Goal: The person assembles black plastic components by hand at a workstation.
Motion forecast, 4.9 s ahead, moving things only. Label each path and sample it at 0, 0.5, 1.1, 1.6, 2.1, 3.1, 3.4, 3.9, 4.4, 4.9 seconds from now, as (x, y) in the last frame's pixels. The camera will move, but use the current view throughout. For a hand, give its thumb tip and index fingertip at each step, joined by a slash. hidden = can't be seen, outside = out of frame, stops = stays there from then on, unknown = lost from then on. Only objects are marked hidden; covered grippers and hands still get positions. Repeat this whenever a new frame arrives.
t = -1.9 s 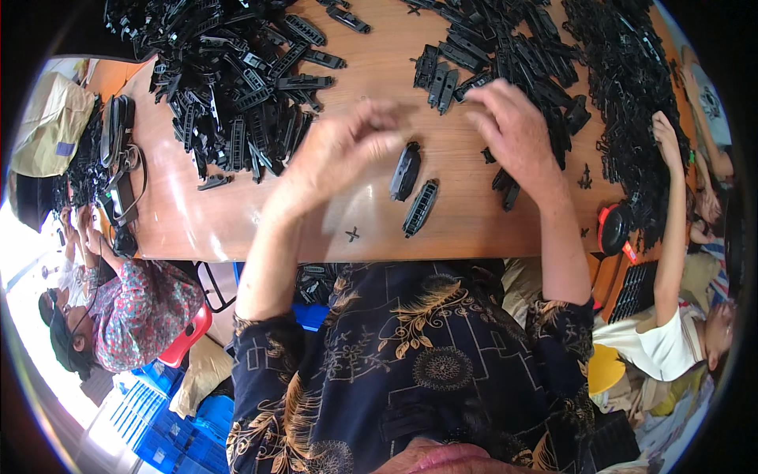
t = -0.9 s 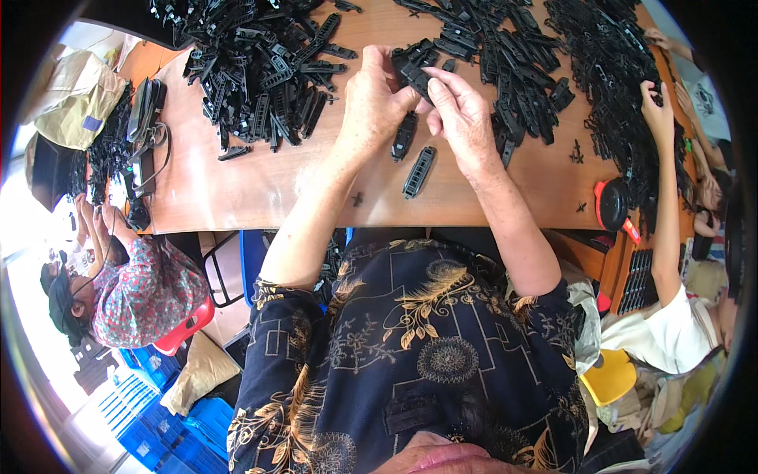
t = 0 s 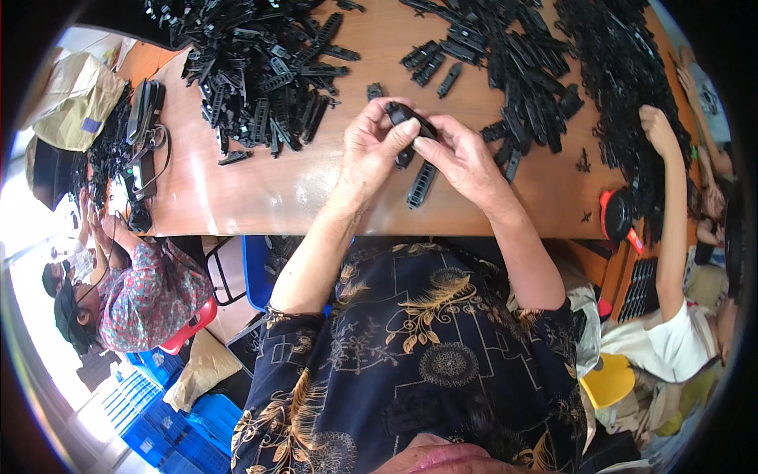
black plastic assembly with slotted side: (420, 185) (420, 185) (420, 185) (420, 185) (420, 185) (420, 185) (420, 185) (407, 196) (307, 246) hidden
black plastic assembly: (405, 155) (405, 155) (405, 155) (405, 155) (405, 155) (405, 155) (405, 155) (376, 173) hidden hidden
black plastic assembly: (374, 92) (374, 92) (374, 92) (374, 92) (374, 92) (383, 91) (392, 113) (357, 158) hidden hidden
black plastic slotted frame: (409, 121) (420, 146) (465, 125) (465, 125) (465, 125) (456, 112) (446, 154) (433, 185) hidden hidden
black plastic cover: (412, 121) (421, 148) (465, 125) (465, 125) (465, 125) (456, 112) (446, 154) (433, 185) hidden hidden
black plastic cover: (449, 79) (449, 79) (460, 71) (443, 105) (430, 175) hidden hidden hidden hidden hidden
black plastic slotted frame: (349, 5) (349, 5) (389, 41) (431, 89) (423, 168) hidden hidden hidden hidden hidden
left hand: (416, 123)/(411, 103) (414, 141)/(415, 110) outside (427, 86)/(436, 71) (428, 172)/(425, 149) (394, 93)/(376, 75) (404, 120)/(399, 102) (378, 175)/(373, 143) (328, 246)/(324, 231) (300, 263)/(286, 259)
right hand: (417, 142)/(418, 123) (447, 112)/(457, 105) (460, 82)/(466, 59) (451, 105)/(444, 89) (439, 190)/(444, 162) (461, 120)/(460, 106) (451, 171)/(444, 144) (432, 200)/(420, 177) (337, 235)/(316, 226) (338, 252)/(326, 248)

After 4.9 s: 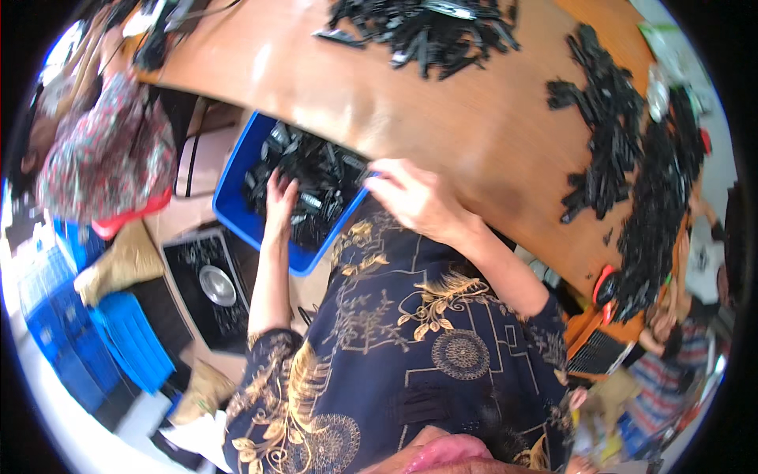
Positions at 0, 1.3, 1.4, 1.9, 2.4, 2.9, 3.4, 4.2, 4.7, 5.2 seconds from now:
black plastic cover: hidden hidden hidden hidden hidden hidden hidden hidden (568, 209) (585, 202)
left hand: (297, 179)/(280, 167) (299, 154)/(285, 172) (303, 149)/(289, 168) (364, 94)/(340, 88) (378, 154)/(382, 138) (265, 151)/(249, 142) (531, 33)/(542, 12) (506, 48)/(520, 38) (491, 98)/(533, 88) (497, 94)/(506, 83)
right hand: (387, 190)/(380, 179) (424, 180)/(402, 130) (423, 180)/(399, 131) (417, 191)/(392, 144) (422, 168)/(395, 120) (378, 182)/(377, 136) (363, 154)/(367, 124) (404, 174)/(408, 162) (564, 212)/(579, 205) (588, 210)/(597, 194)

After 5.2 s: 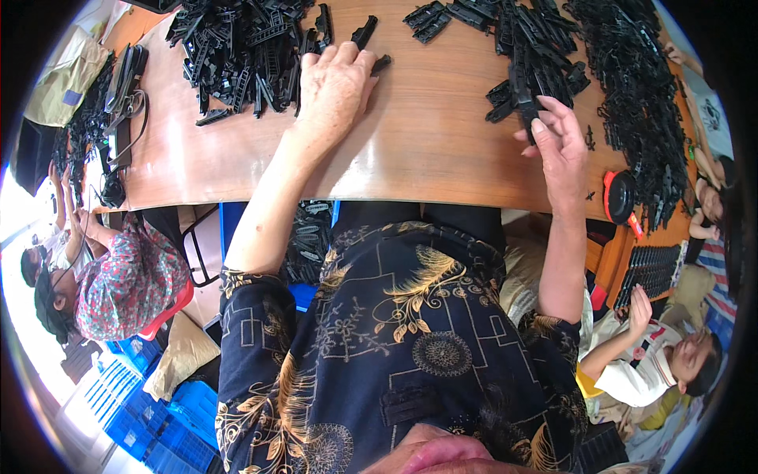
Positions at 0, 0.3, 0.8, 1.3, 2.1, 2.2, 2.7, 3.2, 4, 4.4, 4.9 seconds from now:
black plastic slotted frame: (379, 65) (395, 71) (402, 108) (411, 111) (412, 119) (385, 109) (389, 109) (392, 110) (375, 128) (320, 177) (247, 224)
black plastic cover: (528, 116) (473, 109) (421, 113) (414, 113) (414, 121) (387, 111) (390, 111) (392, 110) (375, 128) (320, 177) (247, 224)
black plastic slotted frame: (365, 31) (365, 31) (365, 31) (365, 31) (365, 31) (365, 31) (362, 25) (414, 78) (399, 103) (337, 156) (248, 223)
black plastic cover: hidden hidden hidden hidden hidden hidden (511, 75) (432, 77) (408, 104) (346, 156) (247, 224)
left hand: (370, 74)/(371, 58) (395, 66)/(399, 60) (390, 96)/(399, 86) (410, 119)/(402, 98) (409, 114)/(409, 99) (385, 87)/(390, 84) (362, 33)/(353, 23) (417, 81)/(411, 59) (397, 102)/(388, 80) (343, 158)/(336, 134) (261, 224)/(243, 205)
right hand: (535, 122)/(537, 98) (490, 113)/(473, 94) (440, 113)/(415, 103) (422, 124)/(417, 110) (414, 151)/(429, 129) (458, 142)/(461, 103) (524, 82)/(513, 57) (437, 95)/(440, 77) (408, 123)/(416, 95) (356, 176)/(367, 150) (389, 175)/(389, 143)

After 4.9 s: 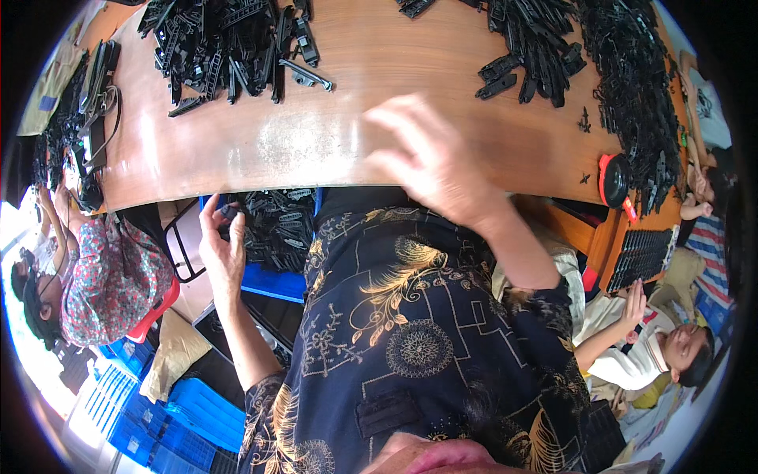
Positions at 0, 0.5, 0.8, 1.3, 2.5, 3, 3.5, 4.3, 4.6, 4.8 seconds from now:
black plastic slotted frame: (306, 75) (323, 72) (355, 64) (377, 80) hidden (295, 118) (322, 151) (352, 132) (320, 139) (306, 158)
black plastic cover: (496, 87) (501, 82) (428, 76) (387, 82) hidden (293, 120) (316, 153) (351, 134) (320, 139) (305, 158)
black plastic slotted frame: hidden hidden hidden (277, 78) (279, 77) (329, 76) (356, 119) (375, 109) (350, 128) (331, 135)
black plastic cover: (497, 68) (497, 68) (497, 68) (497, 68) hidden (416, 68) (357, 127) (380, 114) (352, 129) (333, 136)
left hand: (240, 215)/(221, 196) (304, 73)/(317, 51) (359, 69)/(345, 46) (383, 93)/(373, 64) (260, 101)/(276, 77) (306, 57)/(314, 63) (356, 84)/(358, 96) (376, 112)/(364, 86) (350, 132)/(340, 106) (330, 140)/(319, 114)
right hand: (378, 159)/(378, 123) (506, 92)/(501, 75) (428, 81)/(432, 62) (385, 94)/(396, 79) (505, 73)/(482, 48) (434, 87)/(446, 72) (383, 134)/(362, 113) (387, 123)/(402, 93) (367, 152)/(376, 126) (349, 154)/(361, 136)

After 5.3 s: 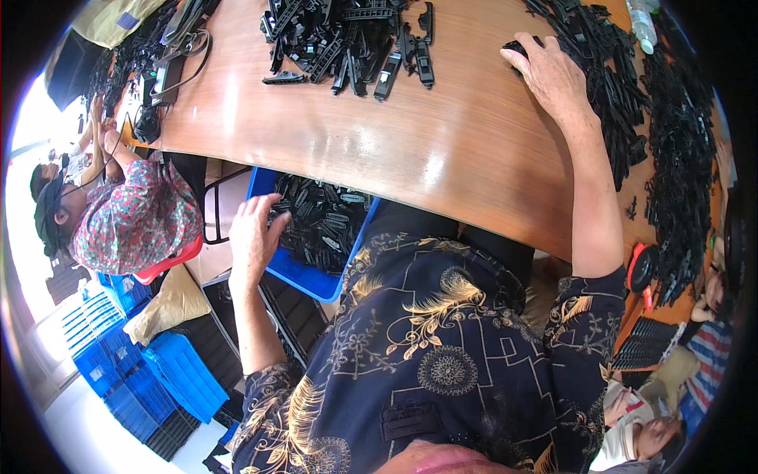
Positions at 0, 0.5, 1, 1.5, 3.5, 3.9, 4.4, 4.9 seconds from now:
black plastic slotted frame: (387, 75) (387, 76) (387, 113) (379, 127) hidden (400, 129) (395, 124) (407, 122)
black plastic cover: (516, 50) (504, 84) (464, 111) (389, 124) hidden (397, 128) (397, 124) (408, 121)
black plastic slotted frame: (424, 63) (424, 63) (424, 63) (424, 63) (428, 75) (426, 119) (428, 121) (434, 123)
black plastic cover: hidden hidden (527, 105) (527, 105) (522, 102) (482, 114) (427, 124) (437, 125)
left hand: (286, 215)/(277, 197) (386, 100)/(372, 90) (371, 129)/(366, 109) (372, 140)/(367, 104) (418, 77)/(421, 53) (410, 128)/(405, 100) (408, 125)/(399, 93) (435, 130)/(432, 98)
right hand: (507, 55)/(524, 40) (538, 105)/(514, 75) (470, 121)/(467, 108) (401, 116)/(394, 111) (524, 118)/(531, 92) (492, 125)/(490, 100) (436, 127)/(431, 117) (446, 135)/(441, 119)

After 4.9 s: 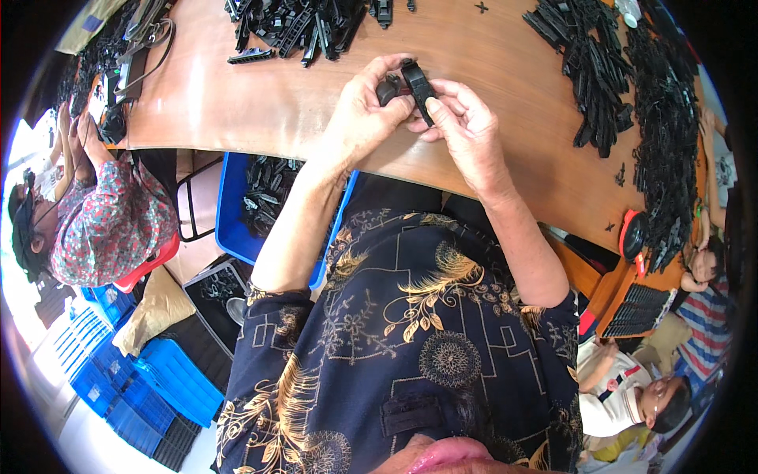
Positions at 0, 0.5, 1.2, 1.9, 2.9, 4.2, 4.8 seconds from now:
black plastic slotted frame: (388, 90) (385, 97) (329, 108) (247, 185) hidden hidden hidden
black plastic cover: (388, 90) (385, 97) (329, 108) (247, 185) hidden hidden hidden
black plastic slotted frame: (417, 91) (416, 95) (365, 97) (253, 175) hidden hidden hidden
black plastic cover: (420, 92) (418, 95) (361, 96) (252, 175) hidden hidden hidden
black plastic slotted frame: (384, 11) (384, 11) (384, 11) (384, 11) (398, 72) (408, 91) (418, 83)
black plastic cover: hidden hidden hidden hidden (525, 26) (416, 90) (413, 85)
left hand: (419, 98)/(413, 66) (426, 98)/(416, 71) (361, 102)/(358, 83) (258, 172)/(245, 158) (375, 76)/(380, 60) (400, 101)/(399, 63) (410, 89)/(398, 62)
right hand: (430, 103)/(424, 87) (422, 124)/(430, 97) (366, 134)/(385, 111) (386, 27)/outside (540, 28)/(535, 17) (435, 86)/(429, 83) (428, 104)/(447, 74)

